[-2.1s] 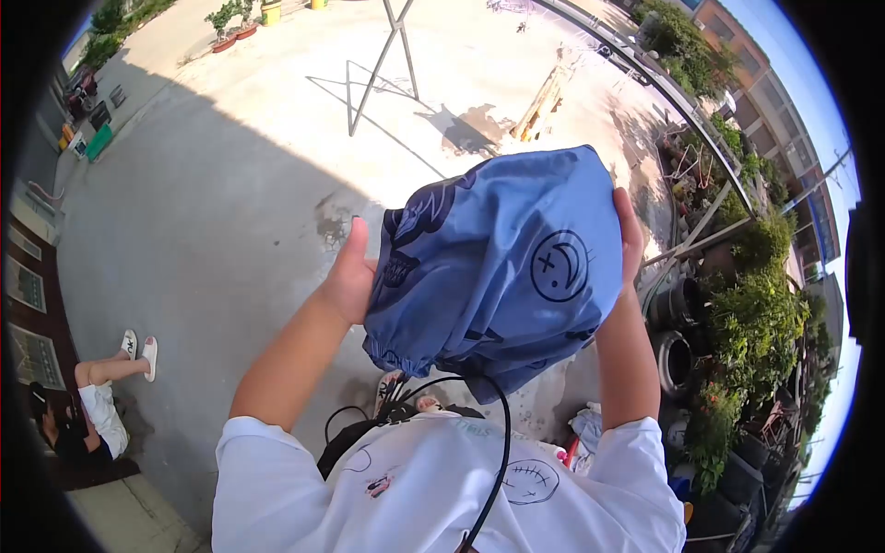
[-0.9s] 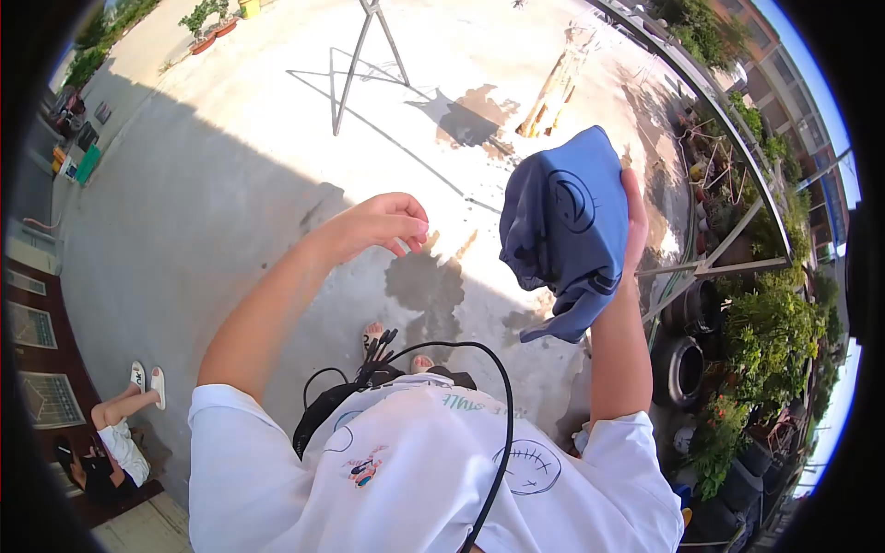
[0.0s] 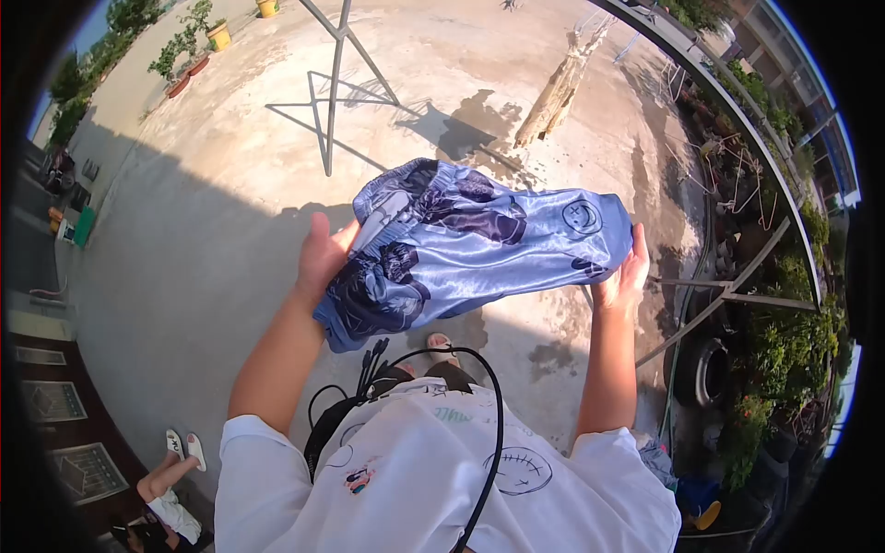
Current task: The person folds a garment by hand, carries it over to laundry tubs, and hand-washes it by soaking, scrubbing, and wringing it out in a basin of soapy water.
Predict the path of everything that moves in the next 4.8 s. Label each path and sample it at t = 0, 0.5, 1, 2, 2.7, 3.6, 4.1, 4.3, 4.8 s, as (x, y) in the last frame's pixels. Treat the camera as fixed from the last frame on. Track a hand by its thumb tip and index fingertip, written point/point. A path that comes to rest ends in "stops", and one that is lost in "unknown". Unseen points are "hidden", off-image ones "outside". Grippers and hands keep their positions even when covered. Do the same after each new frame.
blue patterned satin shorts: (463, 249) (290, 167) (194, 118) (153, 74) (151, 59) (179, 2) outside outside outside
left hand: (319, 210)/(400, 211) (192, 169)/(214, 146) (135, 145)/(145, 129) (112, 107)/(119, 102) (122, 72)/(129, 66) outside outside outside outside
right hand: (640, 225)/(618, 204) (446, 92)/(409, 82) (307, 44)/(275, 46) (211, 20)/(194, 27) (192, 26)/(176, 35) (193, 14)/(201, 9) outside outside outside

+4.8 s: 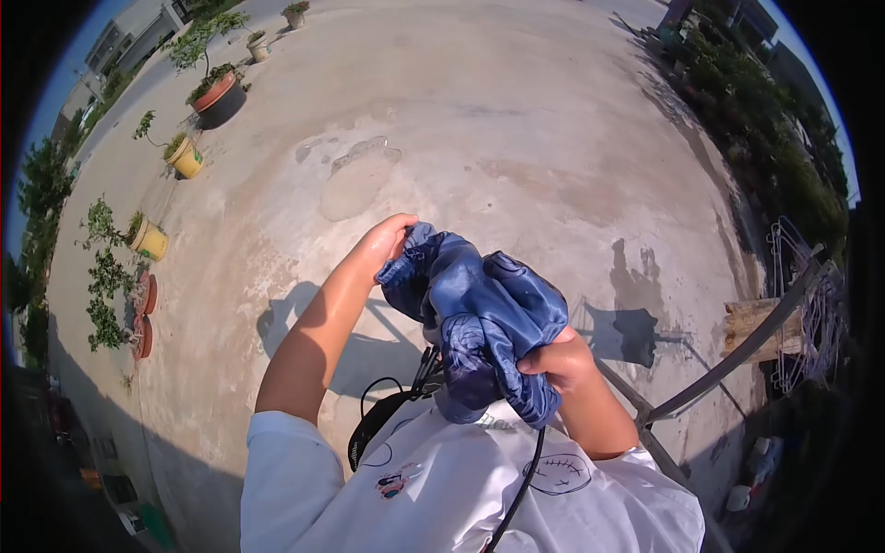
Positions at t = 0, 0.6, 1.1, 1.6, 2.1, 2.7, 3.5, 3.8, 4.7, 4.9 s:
blue patterned satin shorts: (477, 311) (625, 139) (630, 84) (653, 63) (701, 79) (727, 89) (777, 150) (787, 168) (814, 210) (814, 221)
left hand: (411, 217)/(423, 233) (596, 150)/(605, 115) (607, 75)/(610, 68) (634, 47)/(643, 44) (688, 78)/(694, 74) (715, 76)/(718, 77) (767, 135)/(773, 139) (785, 153)/(791, 157) (812, 199)/(816, 200) (815, 206)/(818, 209)
right hand: (526, 376)/(495, 291) (613, 181)/(606, 127) (628, 97)/(623, 78) (656, 71)/(655, 58) (710, 86)/(701, 80) (729, 91)/(728, 100) (779, 155)/(777, 157) (788, 166)/(789, 174) (811, 208)/(812, 221) (814, 215)/(815, 229)

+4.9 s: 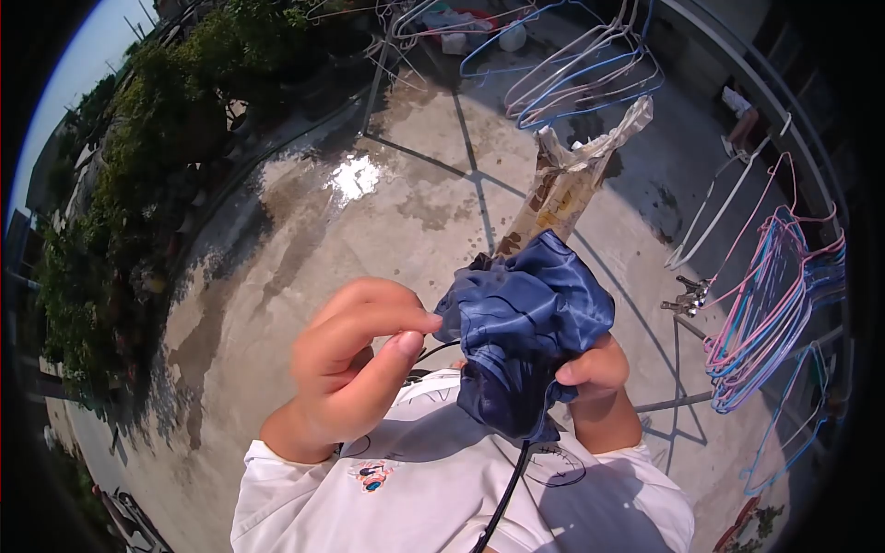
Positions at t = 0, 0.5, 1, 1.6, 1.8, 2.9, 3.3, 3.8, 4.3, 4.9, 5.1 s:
blue patterned satin shorts: (526, 332) (443, 224) (307, 162) (284, 129) (314, 99) (284, 52) (320, 115) (412, 345) (585, 544) outside outside
left hand: (415, 345)/(429, 324) (391, 250)/(398, 216) (253, 168)/(256, 151) (245, 146)/(254, 115) (281, 111)/(274, 95) (252, 74)/(278, 38) (314, 113)/(354, 129) (462, 244)/(461, 276) (641, 509)/(620, 526) outside (740, 538)/(739, 543)

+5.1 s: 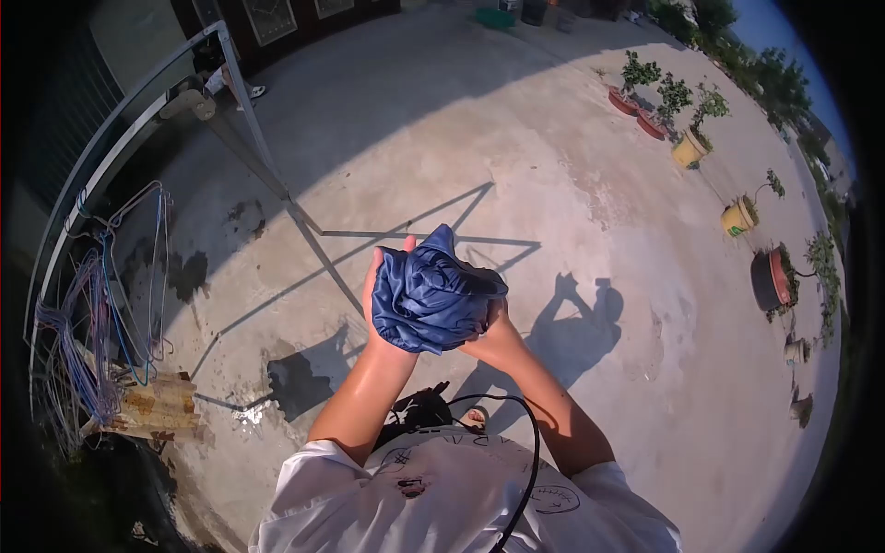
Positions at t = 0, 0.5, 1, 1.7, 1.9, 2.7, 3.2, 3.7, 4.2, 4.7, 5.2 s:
blue patterned satin shorts: (434, 293) (511, 94) (477, 36) (360, 14) (339, 12) (212, 57) (156, 96) (117, 133) (89, 168) (66, 201) (52, 235)
left hand: (377, 252)/(410, 238) (486, 114)/(498, 78) (472, 37)/(475, 23) (367, 9)/(365, 6) (348, 10)/(341, 7) (217, 57)/(199, 65) (155, 98)/(152, 100) (117, 133)/(116, 135) (87, 164)/(88, 171) (67, 201)/(65, 205) (53, 234)/(52, 238)
right hand: (451, 324)/(469, 281) (512, 89)/(488, 86) (467, 35)/(455, 35) (355, 14)/(349, 21) (330, 12)/(326, 18) (212, 52)/(207, 58) (163, 94)/(152, 93) (122, 132)/(114, 132) (90, 169)/(86, 167) (68, 196)/(63, 201) (55, 232)/(50, 236)

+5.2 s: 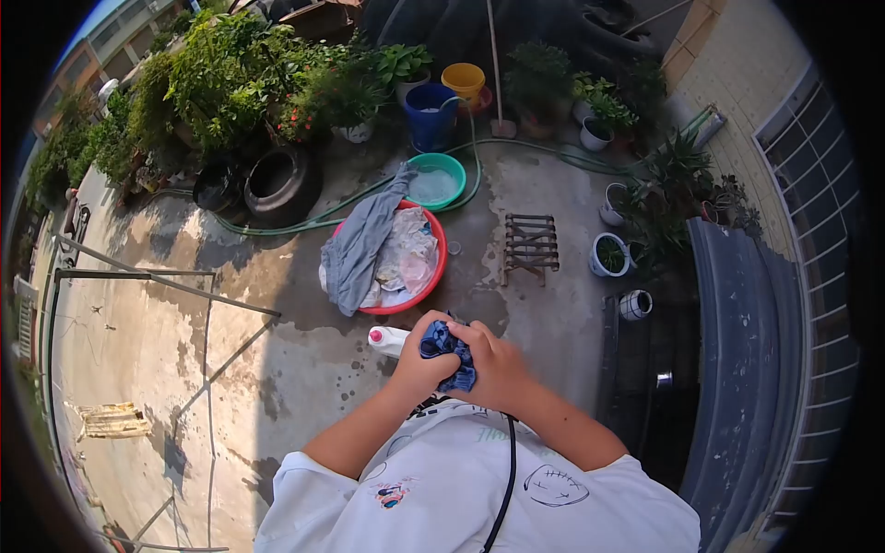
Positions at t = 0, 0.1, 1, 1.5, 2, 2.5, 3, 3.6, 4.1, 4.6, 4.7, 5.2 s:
blue patterned satin shorts: (448, 355) (450, 285) (399, 98) (374, 129) (399, 190) (438, 189) (383, 222) (404, 214) (410, 240) (404, 247) (402, 245) (395, 229)
left hand: (454, 357)/(452, 328) (453, 286)/(450, 263) (402, 97)/(392, 92) (375, 128)/(365, 130) (400, 188)/(394, 190) (437, 183)/(424, 190) (392, 218)/(386, 224) (396, 218)/(390, 222) (393, 218)/(386, 221) (424, 197)/(418, 199) (431, 195)/(424, 197) (432, 175)/(426, 175)
right hand: (446, 385)/(453, 325) (450, 315)/(452, 255) (413, 114)/(393, 87) (390, 131)/(364, 121) (411, 195)/(393, 186) (447, 193)/(430, 185) (391, 219)/(383, 215) (399, 208)/(390, 204) (421, 241)/(403, 241) (416, 253)/(410, 254) (415, 255)/(409, 255) (389, 223)/(387, 230)

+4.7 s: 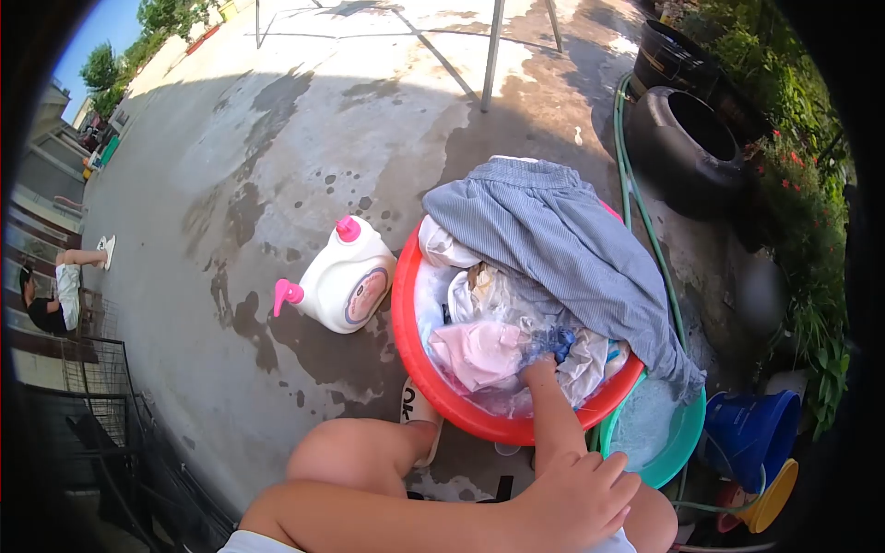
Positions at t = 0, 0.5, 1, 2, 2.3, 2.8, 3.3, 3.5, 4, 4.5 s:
blue patterned satin shorts: (550, 343) (570, 342) (541, 340) (565, 317) (570, 290) (533, 359) (528, 359) (526, 359) (527, 372) hidden
left hand: (614, 514)/(622, 488) (677, 532)/(693, 515) (678, 511)/(698, 491) (633, 552)/(660, 534) (643, 549)/(670, 534) outside (536, 504)/(562, 485) (567, 549)/(588, 526) outside/(605, 545) (558, 513)/(571, 490)
right hand: (522, 365)/(528, 353) (591, 326)/(574, 316) (535, 369)/(542, 331) (565, 323)/(579, 315) (553, 344)/(566, 339) (517, 397)/(520, 359) (513, 377)/(516, 374) (527, 349)/(527, 350) (525, 374)/(553, 345) (505, 381)/(507, 372)

